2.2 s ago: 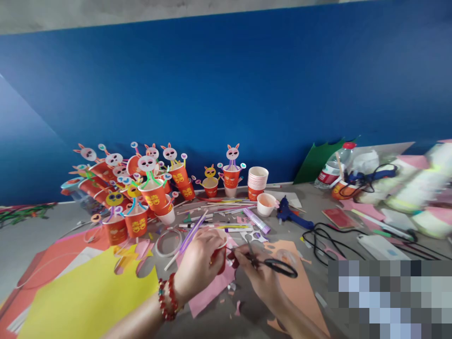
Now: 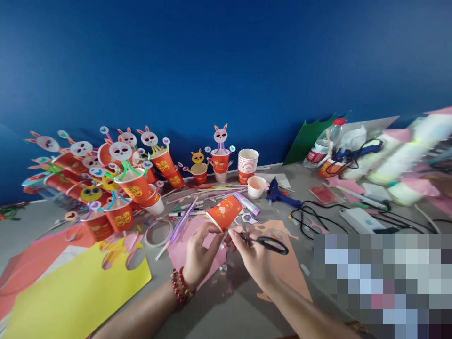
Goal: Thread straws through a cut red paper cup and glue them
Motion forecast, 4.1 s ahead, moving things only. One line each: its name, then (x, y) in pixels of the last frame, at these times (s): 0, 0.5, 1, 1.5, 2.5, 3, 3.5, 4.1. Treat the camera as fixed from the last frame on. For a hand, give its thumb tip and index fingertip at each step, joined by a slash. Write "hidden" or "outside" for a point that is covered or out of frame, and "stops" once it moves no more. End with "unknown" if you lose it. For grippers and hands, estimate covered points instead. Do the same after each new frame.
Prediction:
red paper cup: (224, 213) (221, 214) (220, 212) (215, 216) (207, 225) (207, 235) (206, 246) (212, 249)
black-handled scissors: (254, 240) (255, 245) (257, 249) (258, 245) (256, 258) (254, 262) (246, 238) (255, 254)
left hand: (221, 232)/(222, 234) (221, 234)/(219, 239) (218, 229)/(219, 221) (221, 235)/(222, 228) (199, 216)/(210, 214) unknown
right hand: (231, 231)/(229, 241) (232, 234)/(228, 240) (233, 235)/(231, 243) (234, 231)/(230, 238) (231, 241)/(231, 246) (228, 245)/(227, 253) (229, 234)/(231, 244) (232, 239)/(232, 246)

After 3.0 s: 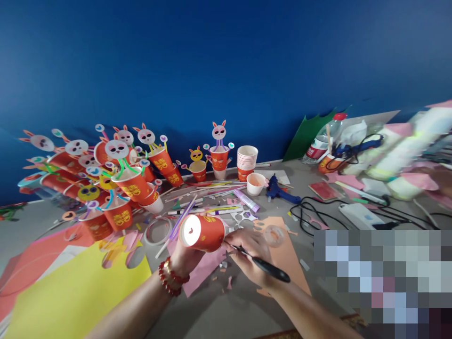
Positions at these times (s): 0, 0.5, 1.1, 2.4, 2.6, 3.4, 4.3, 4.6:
red paper cup: (206, 233) (205, 244) (210, 247) (217, 223) (212, 224) (226, 211) stops
black-handled scissors: (253, 259) (245, 235) (254, 251) (253, 232) (253, 249) (253, 243) (249, 258) (249, 257)
right hand: (227, 243)/(226, 250) (227, 232)/(230, 242) (230, 237)/(231, 244) (235, 226)/(237, 236) (234, 234)/(234, 243) (231, 233)/(234, 245) (233, 234)/(223, 237) (234, 236)/(225, 240)

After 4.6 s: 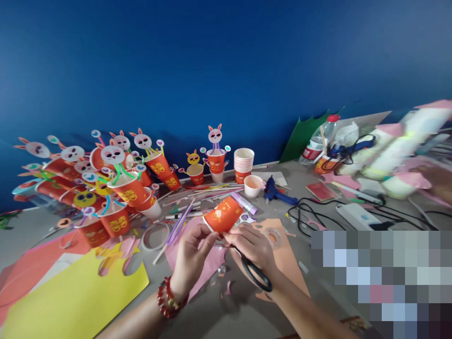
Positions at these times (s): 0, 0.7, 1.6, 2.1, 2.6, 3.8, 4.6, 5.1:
black-handled scissors: (246, 261) (247, 237) (248, 240) (247, 244) (247, 249) (243, 259) (248, 243) (248, 245)
right hand: (231, 239)/(221, 244) (230, 228)/(234, 242) (229, 232)/(232, 242) (228, 234)/(231, 243) (230, 236)/(235, 249) (231, 234)/(229, 249) (228, 235)/(233, 250) (227, 233)/(232, 245)

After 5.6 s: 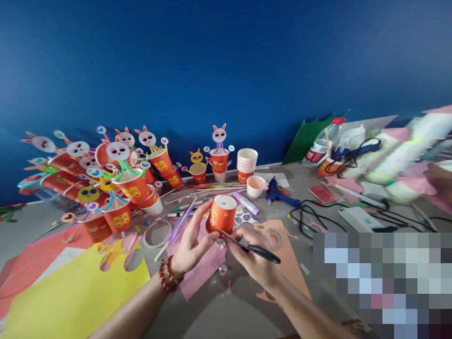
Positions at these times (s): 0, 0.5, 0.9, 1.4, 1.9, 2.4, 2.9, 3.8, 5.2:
red paper cup: (222, 215) (212, 225) (209, 227) (207, 229) (208, 226) (205, 231) (201, 223) (207, 228) (207, 231)
black-handled scissors: (249, 248) (248, 251) (251, 252) (245, 239) (245, 256) (243, 240) (254, 237) (248, 259) (245, 239)
left hand: (217, 232)/(212, 203) (219, 240)/(217, 210) (219, 244)/(209, 207) (220, 246)/(202, 212) (210, 234)/(212, 219) (218, 242)/(200, 212) (197, 224)/(206, 213) (213, 235)/(205, 219) (218, 238)/(201, 215)
right hand: (228, 238)/(233, 250) (227, 244)/(233, 257) (230, 243)/(236, 258) (230, 234)/(237, 245) (231, 247)/(227, 254) (231, 234)/(234, 248) (241, 233)/(243, 243) (232, 246)/(231, 254) (231, 233)/(235, 246)

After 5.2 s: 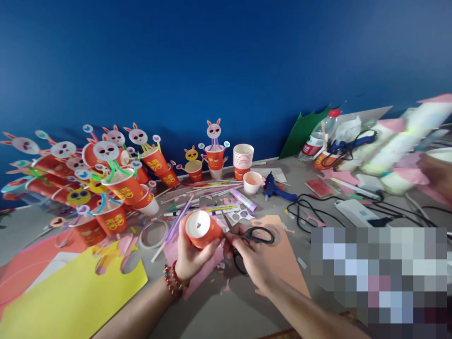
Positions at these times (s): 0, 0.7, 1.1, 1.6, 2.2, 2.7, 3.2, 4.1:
red paper cup: (203, 230) (207, 226) (204, 222) (210, 226) (222, 236) (224, 232) (221, 236) (209, 227)
black-handled scissors: (242, 237) (246, 252) (254, 227) (239, 242) (253, 222) (256, 220) (255, 224) (252, 238)
left hand: (215, 237)/(197, 214) (209, 223)/(214, 221) (200, 221)/(214, 213) (205, 217)/(216, 217) (210, 221)/(215, 215) (212, 224)/(220, 216) (222, 248)/(223, 217) (210, 230)/(208, 208)
right hand: (227, 232)/(232, 245) (228, 244)/(233, 258) (245, 221)/(246, 231) (225, 241)/(221, 245) (242, 216)/(243, 215) (247, 213)/(248, 215) (244, 218)/(244, 218) (233, 231)/(229, 230)

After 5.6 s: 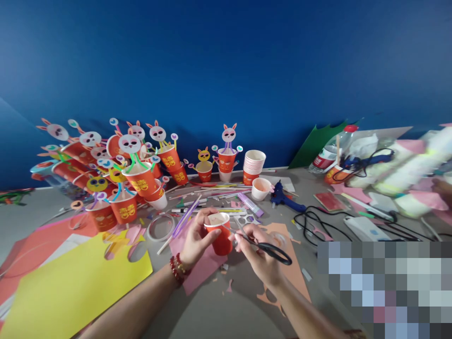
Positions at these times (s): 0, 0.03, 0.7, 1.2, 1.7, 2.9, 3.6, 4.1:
red paper cup: (219, 233) (219, 233) (217, 240) (215, 232) (214, 231) (215, 232) (208, 226) (207, 230)
black-handled scissors: (258, 245) (258, 245) (254, 245) (249, 255) (250, 260) (251, 260) (251, 256) (248, 269)
left hand: (219, 228)/(216, 229) (218, 228)/(215, 229) (217, 229)/(222, 228) (212, 231)/(215, 232) (209, 234)/(214, 238) (211, 237)/(215, 242) (208, 240)/(213, 240) (209, 241)/(213, 241)
right hand: (238, 234)/(237, 242) (238, 234)/(237, 243) (236, 234)/(237, 244) (230, 242)/(234, 256) (230, 247)/(223, 250) (231, 246)/(222, 254) (230, 244)/(220, 257) (230, 252)/(220, 259)

